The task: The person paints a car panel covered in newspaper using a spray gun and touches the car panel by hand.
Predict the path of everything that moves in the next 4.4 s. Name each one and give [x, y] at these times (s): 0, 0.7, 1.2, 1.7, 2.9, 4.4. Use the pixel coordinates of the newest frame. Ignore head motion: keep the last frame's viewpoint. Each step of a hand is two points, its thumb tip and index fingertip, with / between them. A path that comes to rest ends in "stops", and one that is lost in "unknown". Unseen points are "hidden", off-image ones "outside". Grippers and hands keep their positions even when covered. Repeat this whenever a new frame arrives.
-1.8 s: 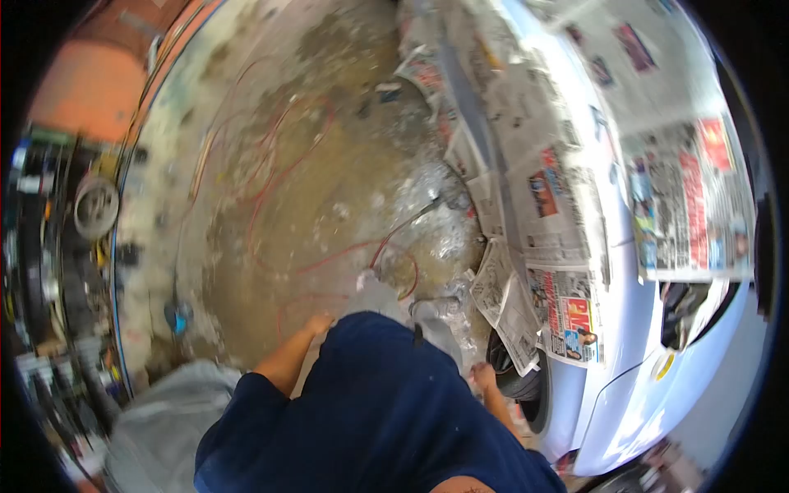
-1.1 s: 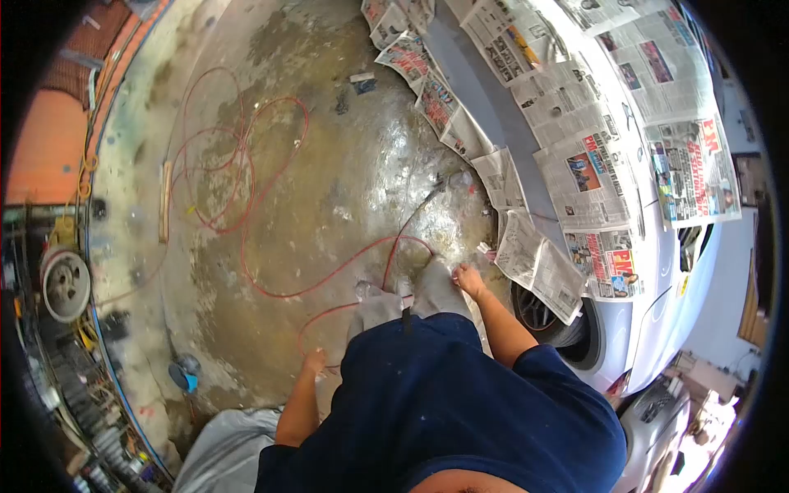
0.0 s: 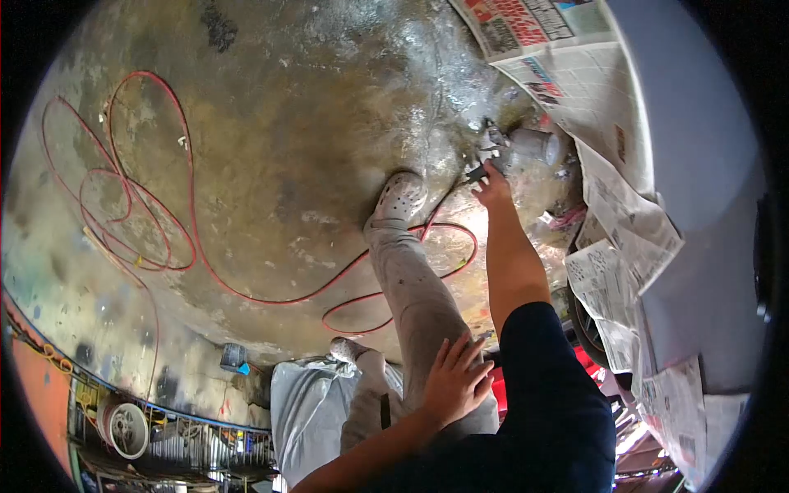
metal spray gun with paint cup: [503, 150] outside outside outside outside outside
left hand: [488, 380]/[487, 366] outside/[339, 465] outside outside outside/[195, 489] outside
right hand: [485, 160]/[483, 161] [393, 492]/[401, 471] outside outside outside outside

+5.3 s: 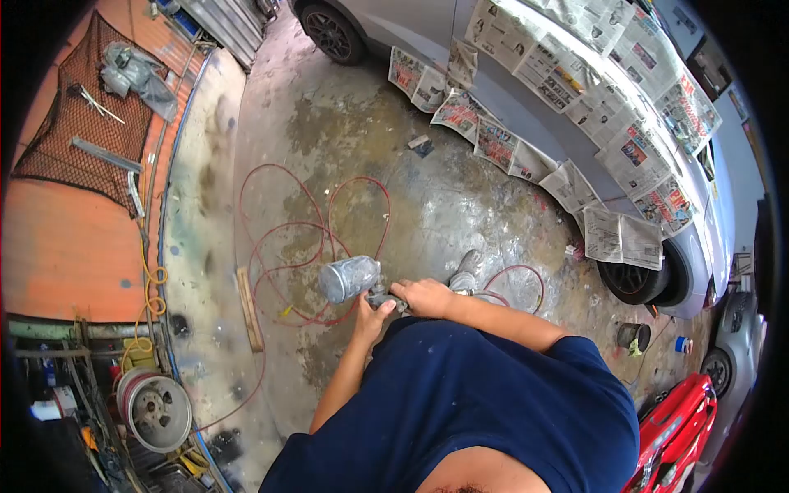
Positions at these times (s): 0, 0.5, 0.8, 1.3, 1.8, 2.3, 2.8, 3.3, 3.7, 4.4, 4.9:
metal spray gun with paint cup: [366, 288] [368, 292] [369, 292] [368, 292] [367, 293] [367, 295] [361, 290] [417, 195] [467, 148] [459, 135] [430, 134]
left hand: [392, 301]/[378, 288] [400, 308]/[382, 287] [402, 307]/[386, 288] [402, 306]/[382, 286] [400, 307]/[383, 287] [396, 308]/[376, 286] [393, 304]/[374, 281] [406, 239]/[395, 231] [364, 198]/[356, 209] [344, 88]/[336, 95] [360, 96]/[360, 99]
right hand: [405, 308]/[399, 293] [409, 306]/[393, 287] [410, 305]/[393, 286] [409, 301]/[394, 285] [409, 303]/[394, 287] [410, 305]/[397, 292] [405, 303]/[387, 285] [424, 224]/[425, 207] [453, 165]/[463, 162] [436, 133]/[447, 140] [415, 125]/[421, 136]

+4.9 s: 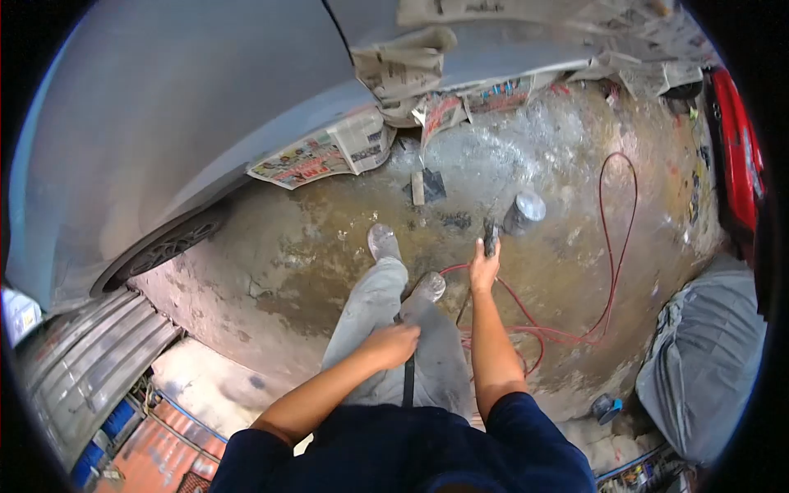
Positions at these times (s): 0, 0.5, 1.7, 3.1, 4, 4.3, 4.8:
metal spray gun with paint cup: [505, 224] [503, 203] [521, 198] [410, 159] [410, 156] [389, 160] [385, 162]
left hand: [416, 340]/[414, 335] [458, 278]/[461, 275] [438, 270]/[439, 266] [416, 248]/[412, 244] [397, 217]/[392, 214] [393, 203]/[395, 200] [397, 208]/[401, 200]
right hand: [479, 240]/[494, 235] [490, 212]/[494, 219] [506, 208]/[508, 210] [392, 177]/[401, 165] [390, 178]/[401, 167] [375, 186]/[385, 174] [373, 190]/[383, 176]

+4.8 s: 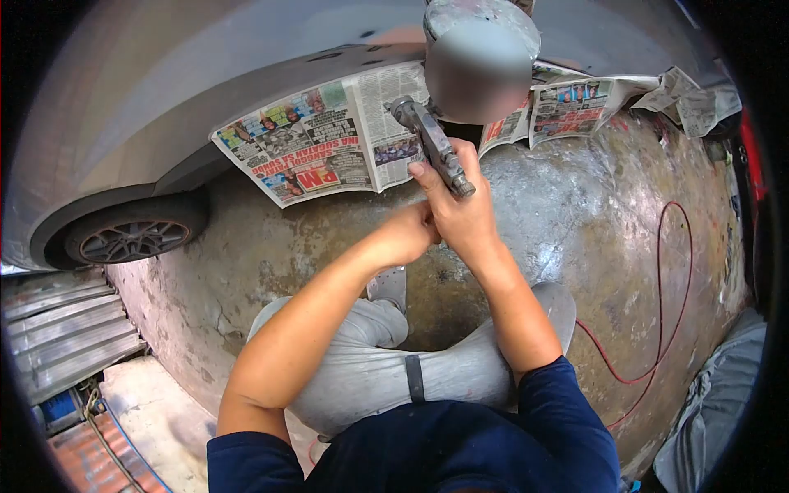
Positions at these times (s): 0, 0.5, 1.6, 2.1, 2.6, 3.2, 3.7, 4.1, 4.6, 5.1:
metal spray gun with paint cup: [444, 113] [488, 115] [483, 121] [480, 107] [403, 111] [472, 103] [423, 93] [425, 85] [499, 87] [504, 82]
left hand: [443, 229]/[450, 219] [447, 260]/[447, 253] [453, 300]/[449, 298] [446, 362]/[450, 357] [460, 362]/[472, 352] [453, 365]/[466, 354] [457, 356]/[465, 350] [456, 363]/[469, 350] [452, 358]/[457, 351] [451, 359]/[455, 351]
right hand: [413, 167]/[435, 146] [445, 165]/[463, 144] [441, 163]/[465, 150] [427, 163]/[452, 148] [363, 189]/[386, 159] [418, 170]/[442, 154] [379, 165]/[407, 147] [379, 162]/[409, 143] [449, 136]/[470, 130] [455, 129]/[477, 127]

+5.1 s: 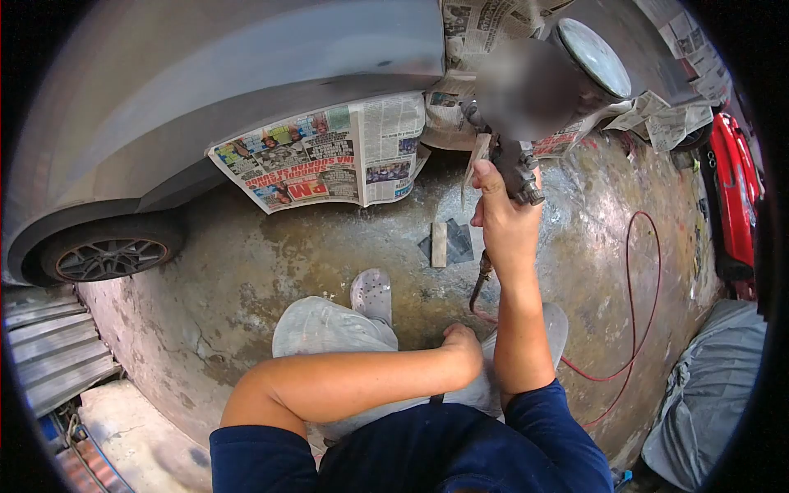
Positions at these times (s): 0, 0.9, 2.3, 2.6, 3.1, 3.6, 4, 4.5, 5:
metal spray gun with paint cup: [520, 123] [490, 124] [486, 134] [496, 131] [441, 133] [434, 131] [404, 133] [449, 128] [517, 127]
left hand: [452, 368]/[454, 360] [450, 368]/[455, 360] [452, 372]/[453, 362] [453, 373]/[453, 362] [453, 376]/[453, 366] [445, 385]/[448, 367] [448, 385]/[453, 368] [449, 384]/[455, 365] [453, 378]/[454, 360]
right hand: [478, 162]/[491, 159] [445, 177]/[461, 164] [445, 184]/[462, 171] [459, 175]/[473, 166] [411, 187]/[432, 168] [401, 188]/[423, 166] [371, 201]/[394, 170] [410, 182]/[432, 164] [471, 163]/[482, 153]

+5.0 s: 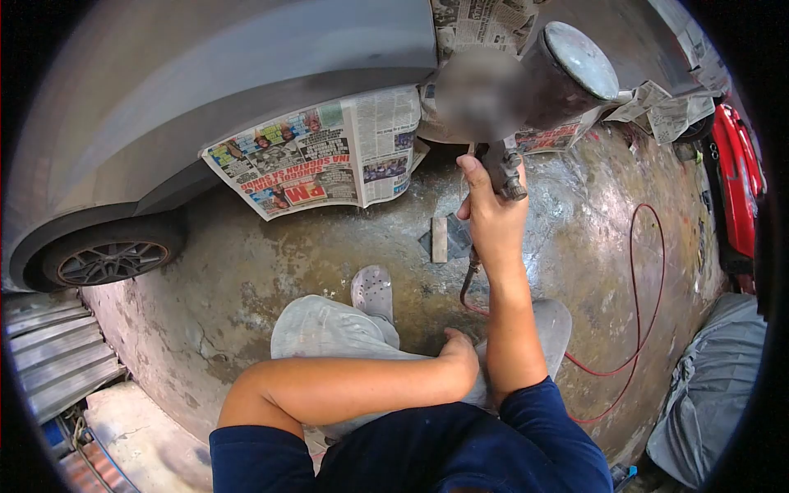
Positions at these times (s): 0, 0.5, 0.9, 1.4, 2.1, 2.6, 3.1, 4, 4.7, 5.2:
metal spray gun with paint cup: [513, 121] [475, 107] [502, 106] [532, 110] [499, 122] [458, 120] [448, 127] [587, 136] [575, 160] [622, 159]
left hand: [453, 377]/[455, 359] [451, 377]/[454, 359] [452, 376]/[455, 358] [457, 374]/[455, 357] [459, 374]/[455, 360] [455, 377]/[455, 360] [453, 376]/[457, 359] [457, 361]/[452, 352] [485, 345]/[482, 338] [553, 113]/[553, 118]
right hand: [464, 160]/[477, 148] [432, 162]/[450, 149] [455, 148]/[471, 138] [480, 143]/[494, 134] [461, 162]/[475, 153] [423, 171]/[444, 158] [411, 181]/[431, 163] [561, 148]/[558, 145] [557, 161]/[553, 160] [600, 166]/[594, 165]

